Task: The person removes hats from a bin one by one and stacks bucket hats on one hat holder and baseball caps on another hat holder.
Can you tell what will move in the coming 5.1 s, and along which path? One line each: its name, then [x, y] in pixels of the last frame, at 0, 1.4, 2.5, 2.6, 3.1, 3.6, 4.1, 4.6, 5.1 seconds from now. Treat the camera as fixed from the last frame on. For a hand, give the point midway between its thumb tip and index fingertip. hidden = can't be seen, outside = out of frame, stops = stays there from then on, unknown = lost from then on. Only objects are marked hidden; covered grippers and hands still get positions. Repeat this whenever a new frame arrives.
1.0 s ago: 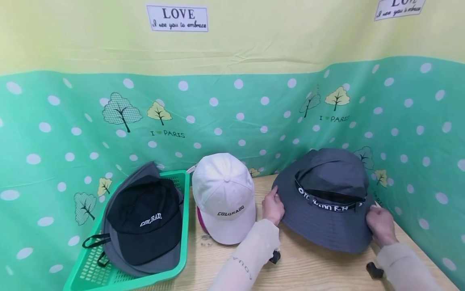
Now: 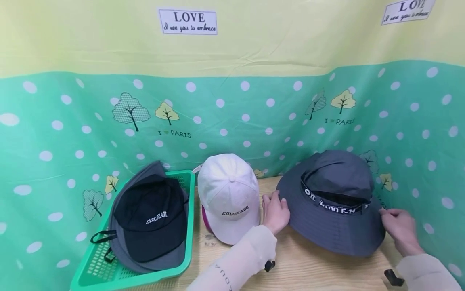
left hand: [279, 196] [270, 208] [198, 203] [190, 202] [156, 199] [126, 199] [119, 204] [117, 208] [115, 196]
right hand: [384, 217] [338, 211] [279, 221] [271, 222] [232, 226] [201, 240] [185, 250] stops

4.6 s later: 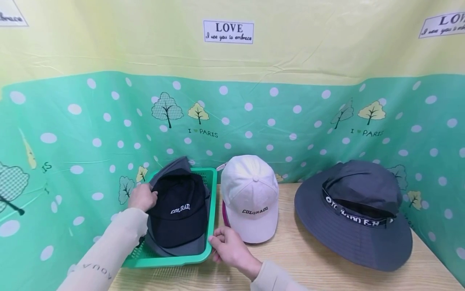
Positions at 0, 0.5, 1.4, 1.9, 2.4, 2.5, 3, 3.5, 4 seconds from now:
black COLORADO baseball cap: [178, 208] [176, 206] [183, 204] [179, 206] [186, 216] [187, 217] [190, 213] [196, 203] [208, 192]
left hand: [149, 196] [149, 185] [162, 176] [157, 172] [161, 175] [162, 175] [152, 183] [156, 204] [177, 192]
right hand: [206, 241] [206, 240] [207, 240] [212, 229] [206, 231] [207, 231] [222, 218] [231, 202] [242, 187]

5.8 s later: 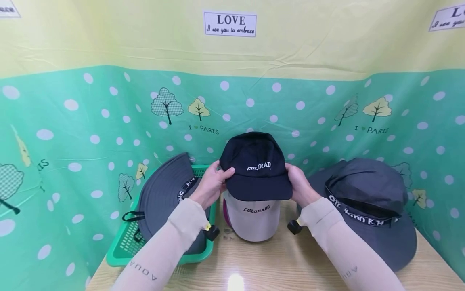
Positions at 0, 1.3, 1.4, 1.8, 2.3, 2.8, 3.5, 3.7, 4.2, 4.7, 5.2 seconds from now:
black COLORADO baseball cap: [255, 166] [254, 190] [254, 191] [252, 197] stops
left hand: [228, 164] [229, 200] [229, 202] [232, 218] [231, 218] [231, 221] [234, 233] [230, 231] [202, 217] [184, 204] [160, 186]
right hand: [280, 166] [282, 193] [281, 194] [277, 201] [276, 205] [277, 206] [278, 216] [275, 217] [265, 218] [239, 224] [214, 227]

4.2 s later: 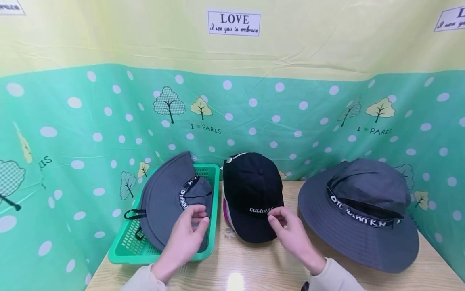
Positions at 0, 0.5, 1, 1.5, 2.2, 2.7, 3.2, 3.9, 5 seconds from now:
gray bucket hat with lettered band: [176, 204] [176, 204] [176, 204] [176, 204] [177, 203] [176, 202] [177, 202] [178, 197] [175, 184]
left hand: [204, 215] [186, 203] [162, 184] [150, 191] [144, 196] [142, 203] [145, 203] [148, 183] [153, 168]
right hand: [267, 218] [240, 223] [215, 226] [208, 230] [207, 232] [206, 234] [206, 234] [204, 216] [182, 158]

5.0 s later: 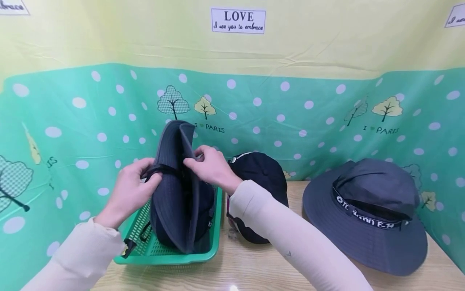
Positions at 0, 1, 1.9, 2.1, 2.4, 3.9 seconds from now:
gray bucket hat with lettered band: [179, 187] [175, 192] [177, 194] [177, 194] [177, 188] [194, 173]
left hand: [157, 169] [117, 183] [130, 174] [129, 169] [129, 163] [125, 202]
right hand: [186, 160] [222, 207] [221, 216] [221, 216] [223, 216] [220, 204]

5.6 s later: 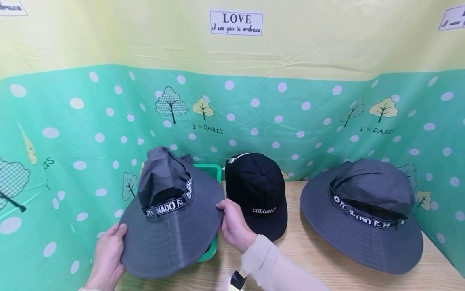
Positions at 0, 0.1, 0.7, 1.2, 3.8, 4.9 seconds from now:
gray bucket hat with lettered band: [171, 212] [170, 210] [179, 207] [213, 202] [375, 195] [366, 211]
left hand: [119, 221] [118, 220] [122, 204] [147, 191] [318, 177] [314, 205]
right hand: [212, 205] [213, 205] [229, 191] [262, 185] unknown

